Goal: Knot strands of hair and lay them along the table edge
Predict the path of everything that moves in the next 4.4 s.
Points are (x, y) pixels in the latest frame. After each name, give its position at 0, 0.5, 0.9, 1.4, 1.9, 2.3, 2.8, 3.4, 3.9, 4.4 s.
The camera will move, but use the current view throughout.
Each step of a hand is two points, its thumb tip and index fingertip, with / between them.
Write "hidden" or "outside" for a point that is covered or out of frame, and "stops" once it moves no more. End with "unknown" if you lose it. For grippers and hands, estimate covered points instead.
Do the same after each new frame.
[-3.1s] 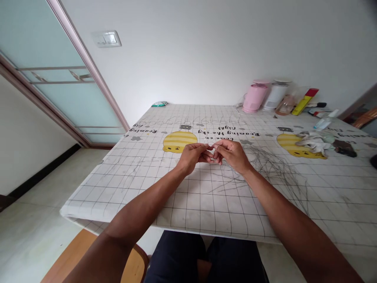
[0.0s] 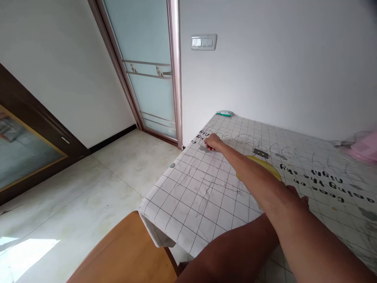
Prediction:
thin dark hair strand: hidden hidden hidden hidden hidden hidden outside outside outside (365, 227)
right hand: (203, 141)/(205, 143) (202, 141)/(205, 143) (251, 154)/(259, 157) (353, 235)/(360, 240) (353, 238)/(358, 246) outside outside outside outside outside/(376, 238)

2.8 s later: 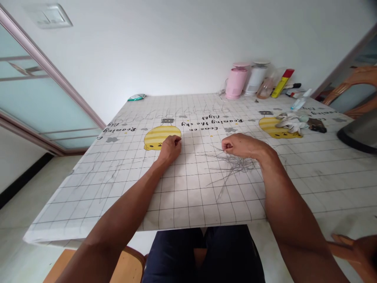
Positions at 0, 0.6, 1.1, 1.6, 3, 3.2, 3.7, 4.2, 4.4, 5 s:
thin dark hair strand: (224, 151) (218, 139) (216, 141) (208, 140) (196, 140) (197, 140) (195, 145) (196, 149) stops
left hand: (179, 142)/(181, 142) (187, 140)/(187, 141) (208, 157)/(211, 160) (193, 146)/(197, 149) (194, 137)/(196, 139) (195, 137)/(196, 137) (192, 143)/(192, 139) (191, 144)/(191, 138) (190, 144)/(190, 138) (190, 145)/(191, 141)
right hand: (229, 152)/(228, 154) (222, 144)/(224, 146) (219, 143)/(220, 146) (213, 139)/(216, 143) (200, 134)/(199, 140) (198, 138)/(200, 139) (199, 143)/(196, 137) stops

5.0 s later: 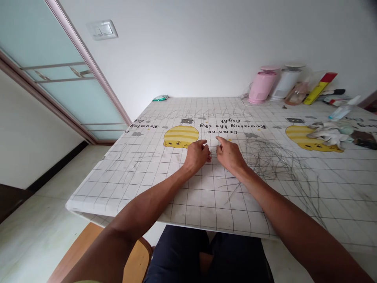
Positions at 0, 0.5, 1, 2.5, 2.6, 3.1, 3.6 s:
thin dark hair strand: (213, 151) (213, 150) (212, 146) (215, 145) (219, 150) (220, 153) (213, 143)
left hand: (208, 146)/(209, 142) (208, 149)/(211, 143) (209, 152)/(215, 147) (214, 148)/(212, 156) (220, 151)/(218, 158) (223, 157)/(219, 161) (212, 139)/(213, 144)
right hand: (219, 146)/(215, 138) (219, 148)/(212, 145) (219, 151)/(212, 146) (216, 144)/(214, 146) (222, 140)/(217, 139) (224, 137)/(216, 141) (214, 146)/(212, 148)

